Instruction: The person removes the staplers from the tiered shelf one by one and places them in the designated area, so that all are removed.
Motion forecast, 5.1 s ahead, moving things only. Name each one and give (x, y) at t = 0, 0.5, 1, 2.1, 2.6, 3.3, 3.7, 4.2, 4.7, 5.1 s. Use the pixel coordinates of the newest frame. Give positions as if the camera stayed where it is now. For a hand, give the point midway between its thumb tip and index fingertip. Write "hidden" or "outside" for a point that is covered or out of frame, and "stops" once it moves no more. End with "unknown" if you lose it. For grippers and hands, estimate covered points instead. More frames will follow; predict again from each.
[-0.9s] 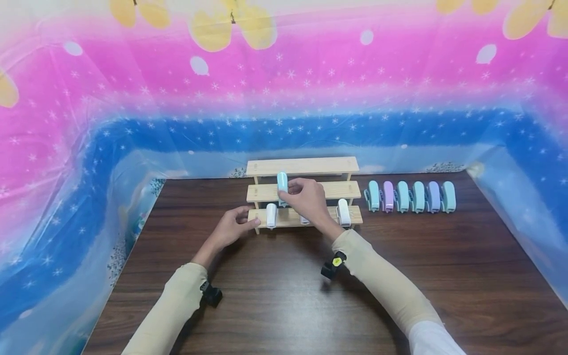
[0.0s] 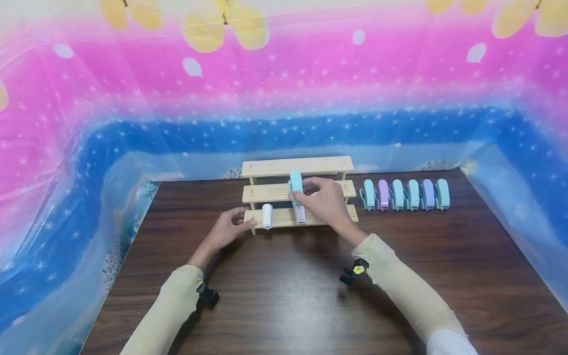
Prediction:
light blue mini stapler: (296, 184) (312, 184) (334, 180) (389, 174) (408, 176) (439, 176) (455, 177) (464, 180) (463, 186) (459, 190)
right hand: (290, 189) (305, 187) (326, 184) (378, 177) (398, 178) (427, 177) (440, 179) (450, 182) (450, 186) (447, 190)

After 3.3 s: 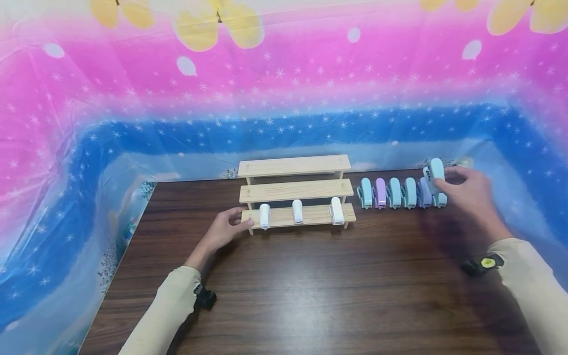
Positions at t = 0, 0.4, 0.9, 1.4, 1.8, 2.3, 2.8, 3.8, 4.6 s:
light blue mini stapler: (436, 174) (452, 175) (460, 178) (460, 183) (456, 187) (453, 189) (453, 190) hidden (452, 190)
right hand: (424, 175) (437, 177) (447, 179) (447, 184) (444, 187) (441, 189) (442, 188) (420, 165) (368, 181)

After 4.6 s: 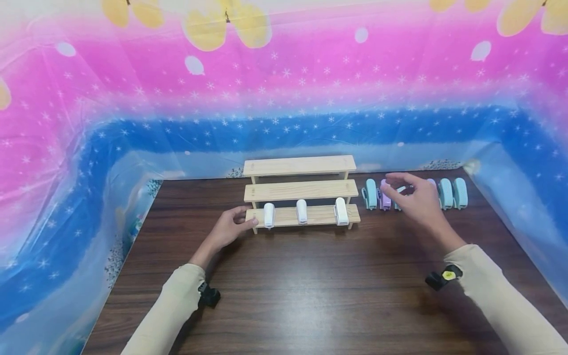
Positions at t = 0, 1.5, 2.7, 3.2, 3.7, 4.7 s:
white mini stapler: (341, 211) (341, 209) (344, 209) (356, 208) (375, 208) (396, 219)
right hand: (373, 182) (331, 206) (335, 205) (346, 204) (366, 201) (387, 212)

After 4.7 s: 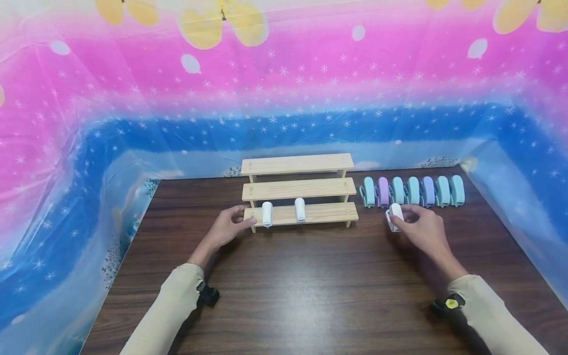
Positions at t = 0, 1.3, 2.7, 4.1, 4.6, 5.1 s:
right hand: (385, 210) (385, 215) (332, 193) (292, 203) (292, 206) (295, 209)

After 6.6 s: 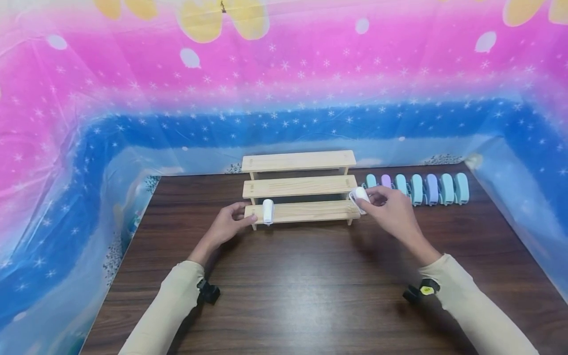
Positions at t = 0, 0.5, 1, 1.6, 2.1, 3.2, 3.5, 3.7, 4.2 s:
white mini stapler: (359, 199) (387, 195) (414, 197) (419, 211) (416, 219) stops
right hand: (351, 196) (378, 191) (405, 193) (410, 206) (407, 214) (393, 189) (370, 185) (354, 186) (320, 189)

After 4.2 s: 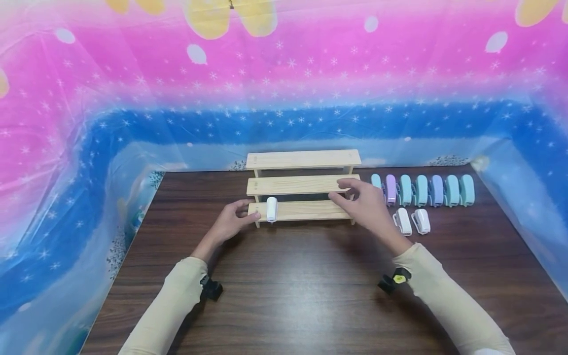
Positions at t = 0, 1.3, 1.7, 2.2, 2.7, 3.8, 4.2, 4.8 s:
white mini stapler: (272, 209) (272, 209) (271, 209) (271, 209) (274, 213) (304, 206) (323, 205) (361, 202)
right hand: (325, 188) (268, 203) (267, 202) (265, 204) (270, 207) (298, 199) (317, 198) (353, 195)

